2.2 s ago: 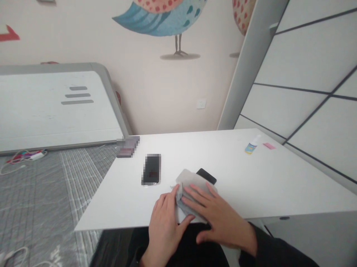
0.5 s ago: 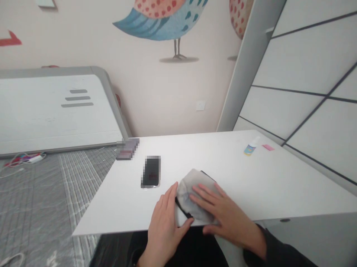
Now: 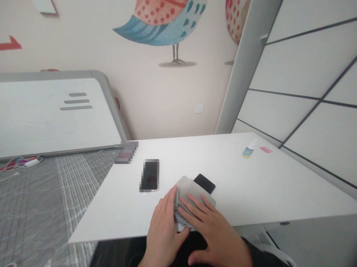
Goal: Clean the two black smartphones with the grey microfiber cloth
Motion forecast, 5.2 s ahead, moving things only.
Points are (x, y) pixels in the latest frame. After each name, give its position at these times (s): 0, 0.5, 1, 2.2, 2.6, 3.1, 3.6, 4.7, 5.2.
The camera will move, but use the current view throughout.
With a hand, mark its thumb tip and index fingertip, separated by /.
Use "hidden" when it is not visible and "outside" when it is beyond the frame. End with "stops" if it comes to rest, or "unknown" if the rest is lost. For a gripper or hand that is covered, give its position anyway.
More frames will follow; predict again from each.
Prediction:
grey microfiber cloth: (191, 199) (204, 191) (200, 183) (186, 199) (206, 194) (191, 200) (187, 200) (192, 198) (196, 186)
black smartphone: (203, 185) (186, 205) (187, 203) (202, 189) (188, 206) (206, 183) (203, 186) (206, 182) (183, 206)
right hand: (190, 239)/(182, 197) (191, 234)/(189, 193) (187, 224)/(185, 190) (187, 247)/(178, 200) (201, 240)/(194, 196) (190, 243)/(185, 198) (188, 240)/(182, 198) (193, 241)/(189, 195) (189, 217)/(184, 191)

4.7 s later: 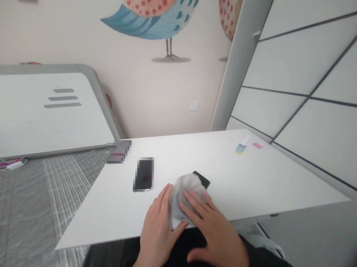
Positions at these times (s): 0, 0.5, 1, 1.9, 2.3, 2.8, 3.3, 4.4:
grey microfiber cloth: (186, 197) (191, 184) (194, 184) (190, 184) (180, 197) (185, 199) (193, 189) (194, 181)
black smartphone: (201, 180) (178, 205) (180, 205) (182, 206) (198, 181) (199, 182) (180, 205) (183, 201)
right hand: (188, 240)/(184, 194) (184, 216)/(179, 190) (186, 218)/(180, 191) (184, 233)/(178, 194) (179, 244)/(170, 199) (194, 244)/(181, 201) (190, 232)/(183, 193) (189, 211)/(188, 182)

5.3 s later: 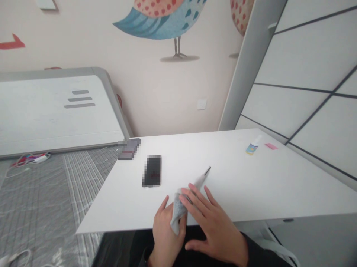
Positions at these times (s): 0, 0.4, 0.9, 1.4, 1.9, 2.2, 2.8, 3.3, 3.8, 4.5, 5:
grey microfiber cloth: (184, 203) (197, 190) (187, 200) (199, 191) (196, 183) (199, 182) (196, 179) (193, 190) (187, 207) (186, 200) (203, 180)
black smartphone: (205, 174) (183, 206) (206, 172) (184, 210) (185, 203) (185, 201) (185, 199) (182, 210) (210, 171) (207, 167) (193, 184)
left hand: (181, 208)/(189, 204) (183, 206)/(188, 197) (183, 207)/(189, 199) (184, 205)/(188, 199) (184, 205)/(187, 198) (184, 205)/(187, 199) (183, 205)/(186, 200) (181, 206)/(187, 199) (177, 210)/(184, 202) (179, 206)/(186, 207) (194, 187)/(201, 187)
right hand: (187, 232)/(185, 188) (191, 223)/(191, 182) (192, 231)/(187, 186) (191, 220)/(189, 179) (190, 223)/(188, 180) (190, 218)/(189, 179) (188, 226)/(186, 181) (196, 198)/(190, 172) (183, 189)/(187, 191) (182, 184)/(186, 192) (210, 154)/(191, 172)

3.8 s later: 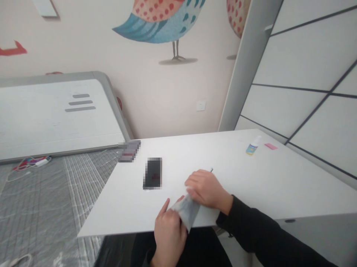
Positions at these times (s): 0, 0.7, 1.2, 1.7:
grey microfiber cloth: (187, 209) (186, 202) (203, 181) (194, 180)
black smartphone: (210, 172) (207, 168) (193, 186) hidden
left hand: (178, 212)/(184, 204) (180, 208)/(187, 209) (194, 189)/(201, 189) (195, 179)/(197, 176)
right hand: (183, 191)/(187, 193) (182, 186)/(187, 194) (210, 155)/(191, 174) (185, 167)/(184, 173)

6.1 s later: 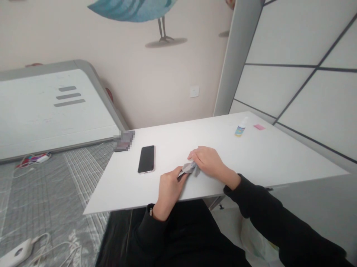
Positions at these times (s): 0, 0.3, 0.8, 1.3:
grey microfiber cloth: (191, 168) (184, 178) (171, 189) (177, 179)
black smartphone: (182, 174) (203, 155) (199, 158) (202, 153)
left hand: (185, 173)/(187, 173) (182, 176)/(184, 180) (179, 181)/(183, 183) (182, 180)/(188, 179)
right hand: (189, 154)/(188, 162) (178, 163)/(179, 167) (170, 172)/(168, 170) (177, 163)/(169, 154)

